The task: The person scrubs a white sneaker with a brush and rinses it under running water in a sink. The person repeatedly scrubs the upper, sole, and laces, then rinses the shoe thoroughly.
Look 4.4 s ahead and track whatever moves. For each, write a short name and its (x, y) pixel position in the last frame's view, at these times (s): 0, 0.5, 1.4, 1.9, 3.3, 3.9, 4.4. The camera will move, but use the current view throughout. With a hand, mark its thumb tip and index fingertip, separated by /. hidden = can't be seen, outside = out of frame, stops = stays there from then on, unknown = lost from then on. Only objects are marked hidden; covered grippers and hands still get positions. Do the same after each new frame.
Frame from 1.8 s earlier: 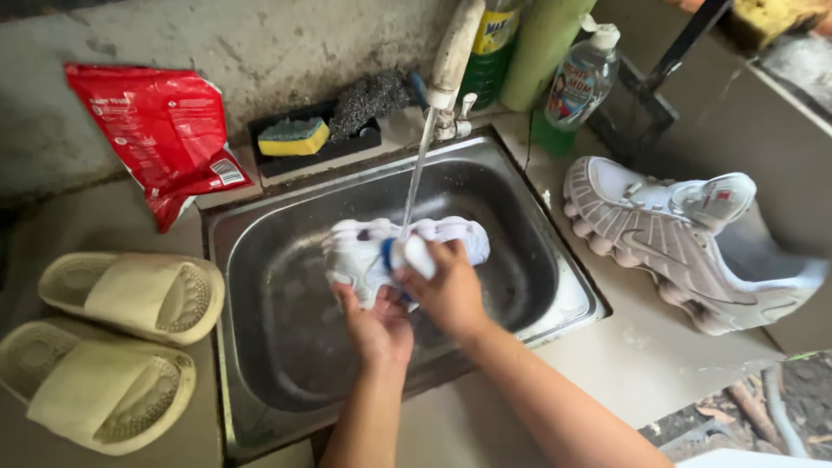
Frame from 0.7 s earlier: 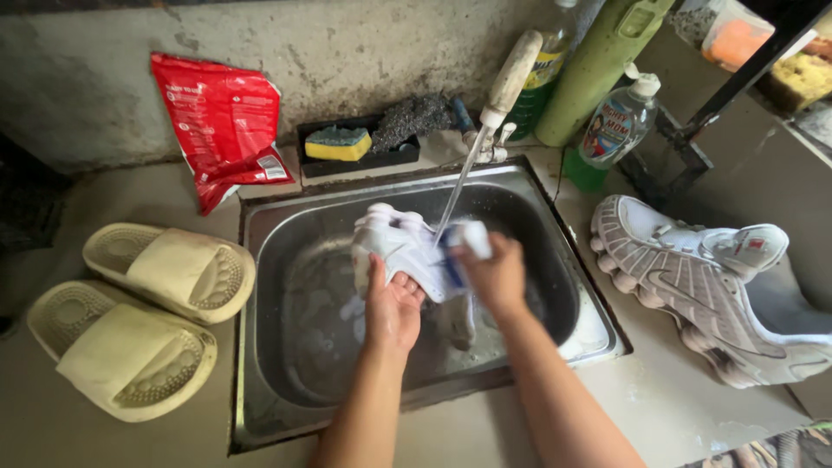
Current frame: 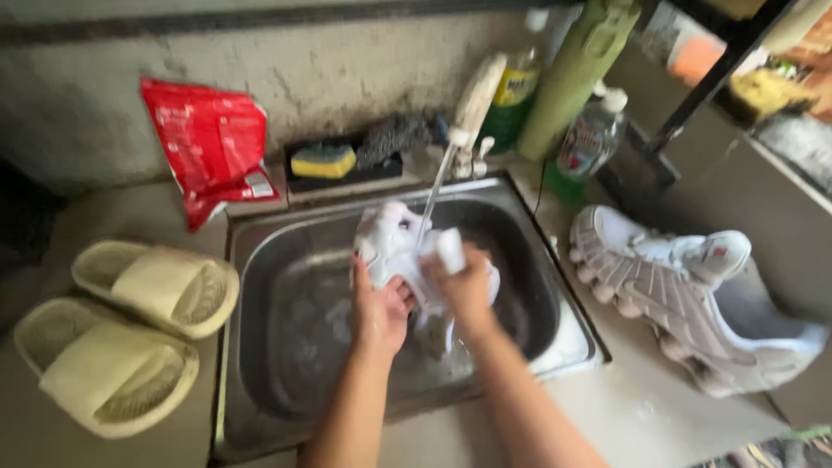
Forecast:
white sneaker: (419, 260) (422, 252) (441, 225) (454, 246) (459, 238) (384, 271) (389, 293)
white scrub brush with blue bristles: (445, 252) (395, 255) (515, 260) (498, 207) (515, 264) (439, 261) (445, 254)
left hand: (352, 260)/(395, 249) (342, 269)/(388, 257) (410, 196)/(423, 185) (407, 190)/(438, 193) (462, 170)/(441, 173) (330, 243)/(327, 241) (322, 284)/(332, 286)
right hand: (430, 259)/(438, 253) (394, 273)/(412, 245) (512, 251)/(521, 250) (483, 219)/(511, 189) (514, 255)/(520, 251) (426, 265)/(439, 239) (421, 274)/(428, 254)

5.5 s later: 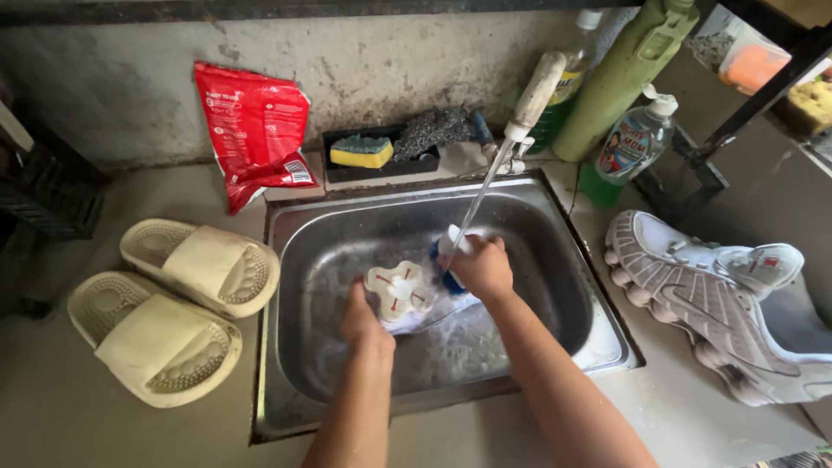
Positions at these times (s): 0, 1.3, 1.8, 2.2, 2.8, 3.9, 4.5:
white sneaker: (413, 292) (423, 292) (441, 300) (442, 290) (421, 330) (416, 304) (409, 298)
white scrub brush with blue bristles: (452, 256) (423, 268) (528, 272) (547, 270) (502, 280) (476, 273) (459, 276)
left hand: (354, 279)/(362, 279) (355, 281)/(369, 277) (395, 265)/(394, 255) (476, 289)/(450, 239) (467, 331)/(439, 287) (443, 318)/(423, 285) (437, 312)/(417, 286)
right hand: (433, 259)/(452, 241) (415, 290)/(436, 254) (509, 274)/(536, 257) (521, 264)/(540, 256) (470, 285)/(487, 263) (456, 288)/(468, 260) (443, 291)/(456, 263)

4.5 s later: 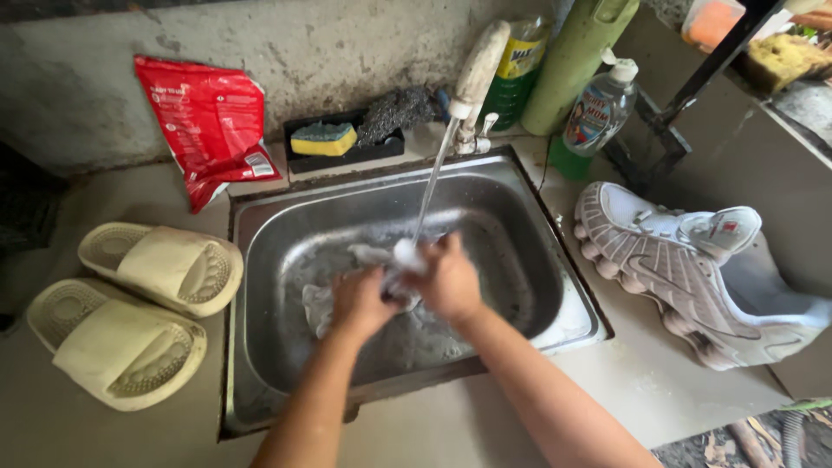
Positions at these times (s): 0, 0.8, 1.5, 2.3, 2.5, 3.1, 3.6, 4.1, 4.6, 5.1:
white sneaker: (377, 286) (397, 300) (395, 300) (407, 286) (413, 280) (411, 278) (410, 278) (402, 284) (402, 281) (406, 278)
white scrub brush with blue bristles: (406, 260) (437, 274) (409, 281) (502, 266) (470, 305) (470, 305) (470, 305) (459, 314) (387, 271) (380, 307)
left hand: (405, 298)/(385, 273) (375, 276)/(350, 285) (375, 282)/(360, 295) (380, 275)/(356, 298) (385, 271)/(358, 293) (386, 268)/(360, 292) (385, 270)/(359, 293) (374, 270)/(353, 293) (366, 268)/(355, 290) (374, 268)/(360, 292)
right hand: (407, 277)/(419, 248) (440, 289)/(441, 255) (429, 291)/(398, 296) (501, 282)/(501, 242) (476, 318)/(472, 277) (430, 282)/(427, 294) (419, 289)/(438, 296) (478, 338)/(464, 299) (393, 305)/(405, 283) (406, 345)/(392, 314)

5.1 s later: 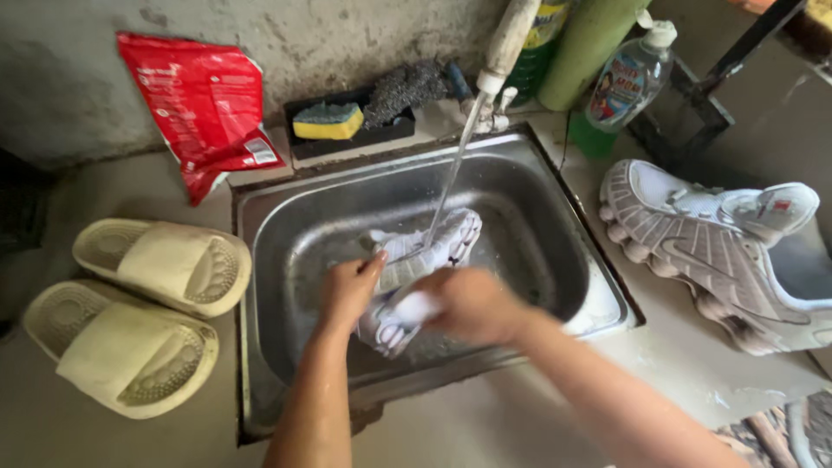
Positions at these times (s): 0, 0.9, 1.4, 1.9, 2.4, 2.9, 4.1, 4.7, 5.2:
white sneaker: (419, 266) (429, 277) (429, 270) (428, 284) (430, 276) (429, 287) (432, 294) (438, 288) (427, 293)
white scrub brush with blue bristles: (407, 309) (437, 269) (553, 213) (503, 251) (541, 237) (451, 275) (471, 280) (530, 230) (531, 238)
left hand: (385, 258)/(371, 282) (401, 266)/(380, 285) (398, 263)/(375, 283) (412, 276)/(387, 293) (391, 274)/(374, 271) (419, 274)/(420, 263) (411, 265)/(426, 261) (404, 261)/(425, 260) (391, 286)/(390, 270)
right hand: (426, 339)/(409, 307) (433, 277)/(448, 270) (524, 217)/(541, 218) (470, 255)/(484, 253) (519, 231)/(535, 234) (439, 277)/(464, 252) (456, 289)/(469, 261) (505, 243)/(525, 227) (511, 235)/(534, 214)

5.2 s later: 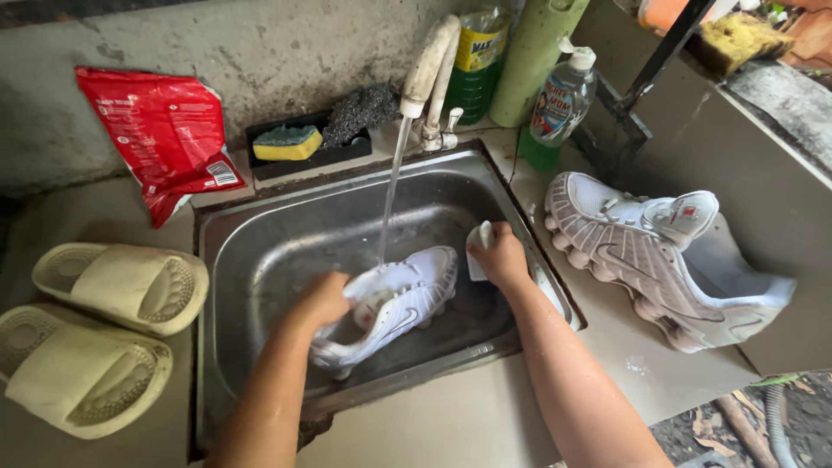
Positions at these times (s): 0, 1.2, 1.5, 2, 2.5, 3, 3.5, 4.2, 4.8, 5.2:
white sneaker: (390, 307) (379, 297) (377, 294) (362, 262) (357, 274) (355, 268) (370, 274) (390, 262) (386, 269) (386, 272)
white scrub brush with blue bristles: (480, 250) (455, 254) (438, 254) (335, 275) (303, 280) (307, 268) (334, 268) (298, 304) (450, 226) (484, 214)
left hand: (353, 301)/(353, 286) (336, 288)/(298, 274) (340, 278)/(299, 269) (319, 273)/(301, 276) (322, 278)/(307, 281) (325, 278)/(331, 271) (346, 280)/(316, 260) (303, 267)/(320, 276) (412, 235)/(408, 208) (402, 270)/(388, 227)
right hand: (470, 246)/(492, 226) (464, 244)/(475, 222) (450, 240)/(461, 236) (374, 263)/(388, 252) (354, 295)/(359, 252) (360, 285)/(363, 252) (379, 275)/(391, 242) (341, 324)/(345, 282) (433, 247)/(454, 221) (451, 222)/(473, 208)

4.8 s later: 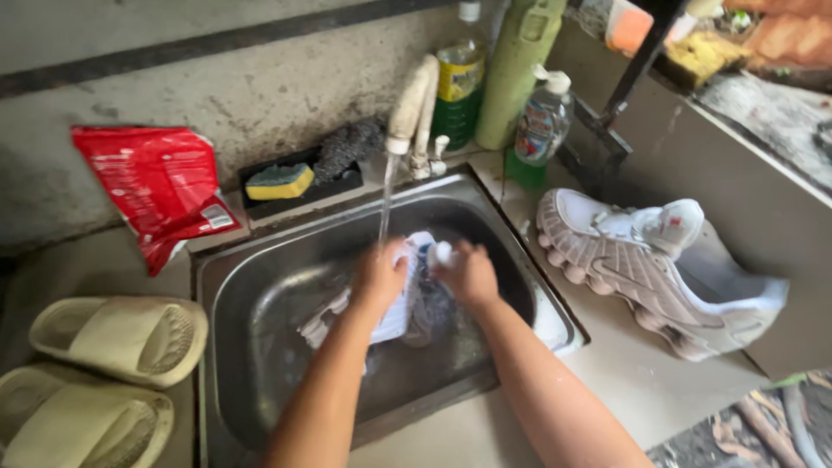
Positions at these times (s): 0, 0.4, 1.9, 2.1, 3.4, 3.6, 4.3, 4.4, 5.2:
white sneaker: (383, 302) (383, 304) (335, 360) (337, 355) (363, 319) (370, 314) (429, 299) (434, 301) (453, 285)
white scrub brush with blue bristles: (439, 260) (470, 248) (450, 317) (450, 317) (450, 317) (450, 317) hidden hidden hidden
left hand: (407, 266)/(401, 240) (399, 301)/(383, 259) (284, 366)/(241, 362) (281, 360)/(239, 343) (308, 307)/(264, 275) (317, 305)/(272, 269) (375, 298)/(328, 264) (380, 297)/(334, 264) (362, 258)/(354, 237)
right hand: (429, 276)/(448, 249) (444, 251)/(465, 235) (400, 324)/(390, 295) (400, 317)/(393, 290) (435, 285)/(425, 278) (446, 283)/(433, 277) (505, 260)/(502, 247) (513, 260)/(510, 246) (540, 255)/(533, 245)

